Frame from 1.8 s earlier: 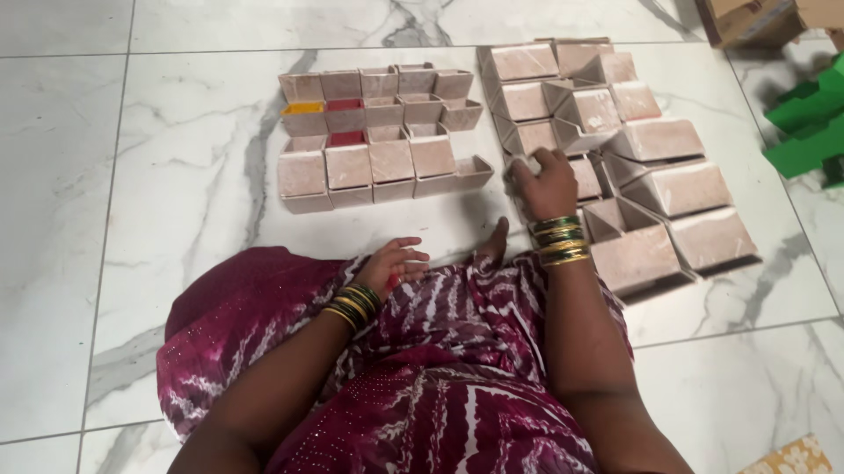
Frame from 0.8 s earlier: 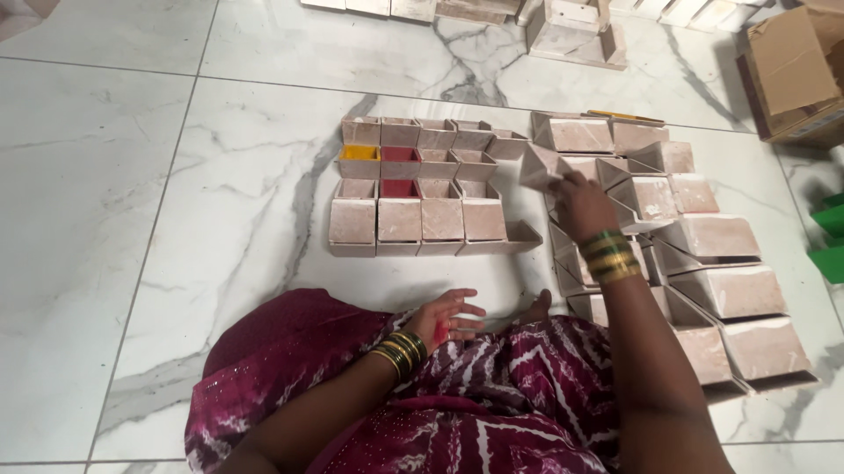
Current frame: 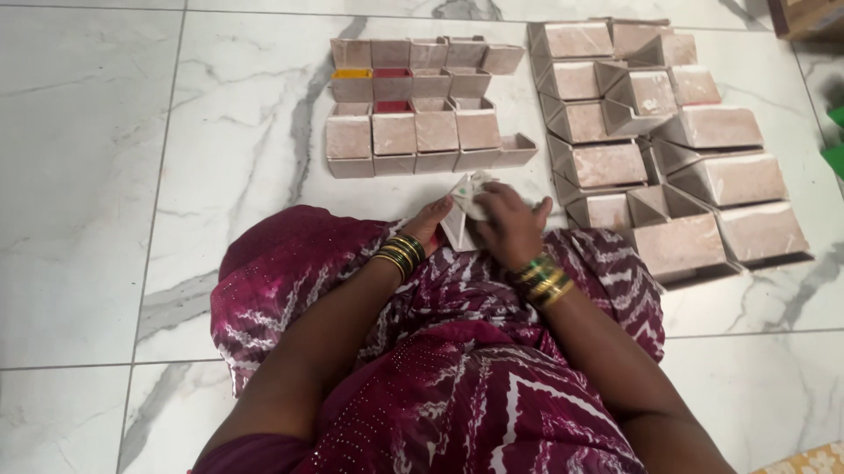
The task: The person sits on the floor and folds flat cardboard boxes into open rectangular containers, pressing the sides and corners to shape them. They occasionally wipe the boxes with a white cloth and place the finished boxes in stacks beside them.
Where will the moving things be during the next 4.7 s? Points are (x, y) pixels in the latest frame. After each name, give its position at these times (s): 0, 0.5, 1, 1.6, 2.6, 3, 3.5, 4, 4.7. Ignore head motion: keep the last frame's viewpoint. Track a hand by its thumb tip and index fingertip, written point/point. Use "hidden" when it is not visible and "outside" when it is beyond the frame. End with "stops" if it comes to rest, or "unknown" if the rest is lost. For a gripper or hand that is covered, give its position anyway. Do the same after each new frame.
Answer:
small pinkish-beige angled box: (460, 215) (464, 200) (438, 187) (476, 195) (532, 118) (523, 117) (525, 122) stops
crumpled white cloth: (480, 195) (488, 199) (479, 213) stops
left hand: (452, 187)/(469, 190) (452, 181)/(456, 182) (406, 166)/(449, 177) (444, 184)/(457, 183) (460, 194)/(476, 201) (468, 201)/(480, 209) (471, 203)/(483, 211) (472, 208)/(484, 214) (474, 210)/(484, 214)
right hand: (476, 217)/(476, 196) (491, 219)/(482, 202) (491, 220)/(492, 205) (489, 200)/(485, 186) (520, 120)/(559, 91) (506, 121)/(542, 94) (502, 128)/(536, 102) (518, 123)/(533, 96) (535, 112)/(553, 94)

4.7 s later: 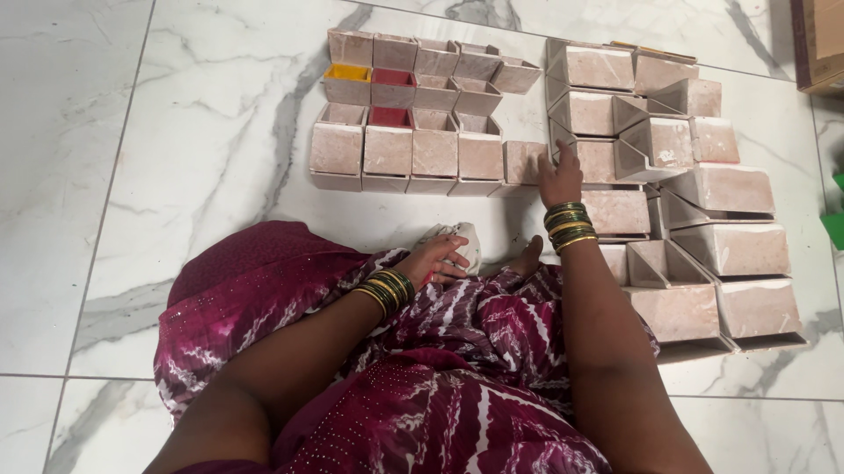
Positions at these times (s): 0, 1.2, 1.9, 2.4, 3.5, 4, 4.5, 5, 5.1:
small pinkish-beige angled box: (526, 162) (526, 152) (527, 157) (552, 129) (461, 211) (474, 215) (537, 155) (528, 156) (528, 156)
left hand: (456, 241)/(466, 243) (456, 241)/(466, 242) (458, 240)/(468, 242) (453, 239)/(463, 239) (452, 233)/(441, 196) (442, 223)/(440, 201) (453, 234)/(460, 224) stops
right hand: (537, 144)/(558, 127) (508, 151)/(546, 127) (503, 166)/(534, 132) (540, 136)/(582, 106) (490, 185)/(478, 171) (472, 226)/(466, 179) (531, 146)/(561, 130) (508, 140)/(542, 126) (502, 144)/(537, 126)

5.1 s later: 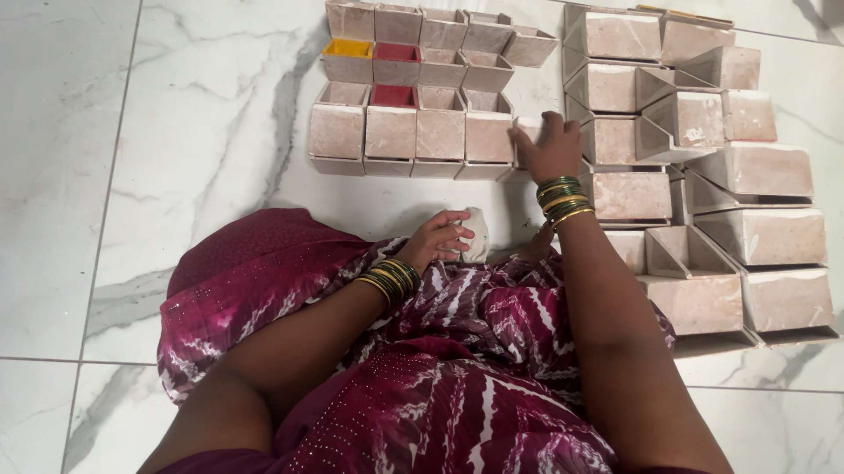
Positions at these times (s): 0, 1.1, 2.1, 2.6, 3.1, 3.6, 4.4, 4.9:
small pinkish-beige angled box: (535, 141) (534, 140) (533, 141) (532, 142) (533, 142) (532, 147) (578, 125) (486, 216)
left hand: (458, 226)/(468, 217) (461, 230)/(470, 221) (463, 235)/(471, 226) (463, 237)/(471, 228) (464, 238)/(472, 229) (463, 240)/(470, 231) (462, 244)/(472, 234) (464, 230)/(469, 216)
right hand: (508, 129)/(546, 108) (547, 111)/(551, 97) (533, 192)/(531, 117) (527, 187)/(528, 114) (531, 158)/(522, 110) (537, 178)/(530, 114) (586, 168)/(610, 85) (516, 254)/(505, 185)

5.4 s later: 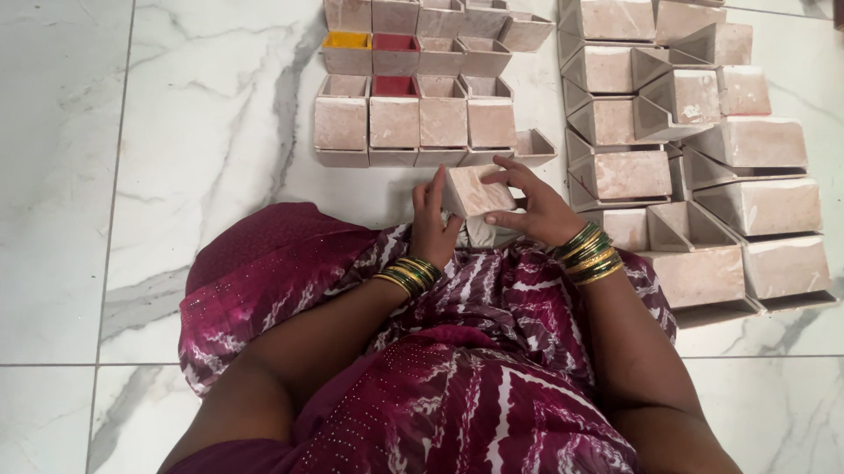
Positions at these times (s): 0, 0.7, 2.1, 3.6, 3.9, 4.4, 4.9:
small pinkish-beige angled box: (477, 192) (565, 130) (539, 132) stops
left hand: (458, 216)/(442, 164) (473, 226)/(461, 178) (475, 237)/(471, 198) (469, 230)/(466, 205) (467, 230)/(464, 206) (468, 229)/(467, 208) (470, 230)/(469, 211)
right hand: (488, 223)/(485, 179) (550, 148)/(579, 101) (530, 164)/(533, 106) (491, 168)/(501, 115) (486, 165)/(494, 115) (488, 161)/(499, 113) (522, 154)/(559, 100)

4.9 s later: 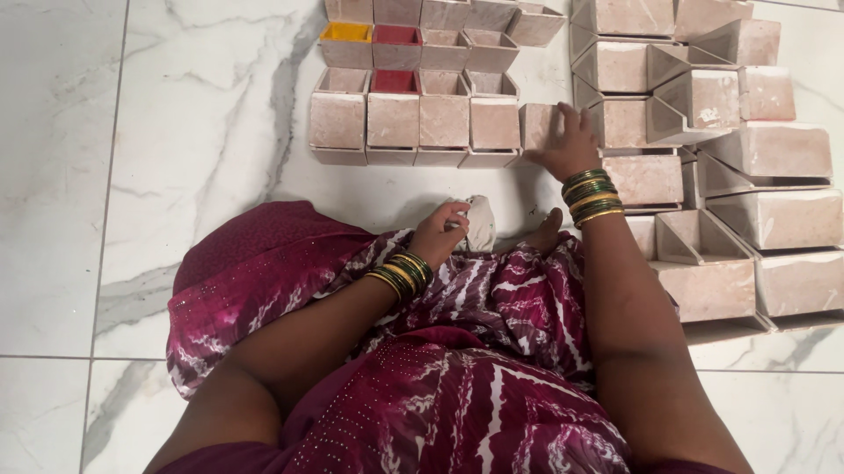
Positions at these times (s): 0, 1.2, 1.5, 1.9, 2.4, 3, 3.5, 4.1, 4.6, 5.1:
right hand: (524, 151)/(565, 95) (537, 129)/(575, 79) (535, 146)/(568, 90) (524, 171)/(551, 110) (520, 158)/(551, 101) (516, 161)/(540, 102) (560, 144)/(577, 88) (531, 170)/(543, 102) (536, 137)/(552, 105) (529, 124)/(563, 84)

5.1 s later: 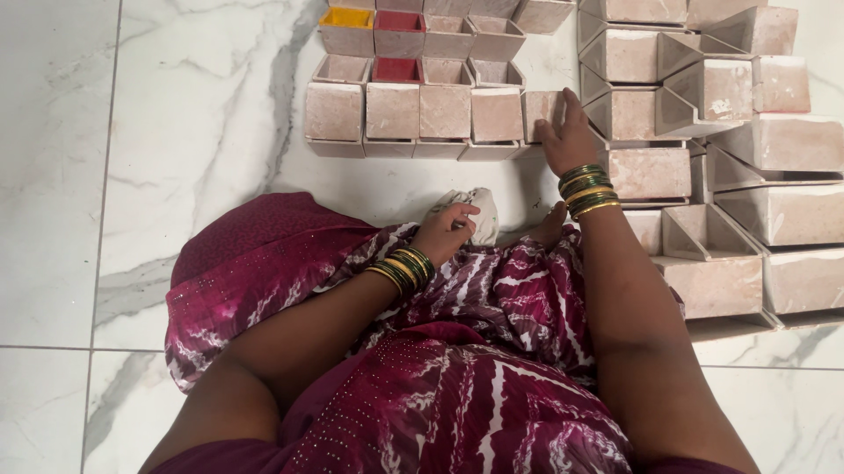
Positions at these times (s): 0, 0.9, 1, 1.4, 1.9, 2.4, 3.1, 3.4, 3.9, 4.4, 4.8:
left hand: (472, 227)/(475, 213) (472, 227)/(473, 212) (472, 225)/(473, 211) (470, 223)/(472, 208) (411, 150)/(412, 145) (322, 80)/(313, 78) (320, 98)/(307, 87) (323, 96)/(307, 85) (387, 122)/(363, 75) (464, 159)/(461, 109) (471, 153)/(469, 107)
right hand: (531, 114)/(567, 73) (534, 160)/(541, 84) (534, 151)/(538, 81) (535, 160)/(550, 85) (548, 132)/(588, 74) (540, 125)/(573, 82) (526, 150)/(562, 93) (531, 149)/(563, 93) (490, 161)/(509, 87) (486, 161)/(498, 88) (489, 160)/(495, 90)

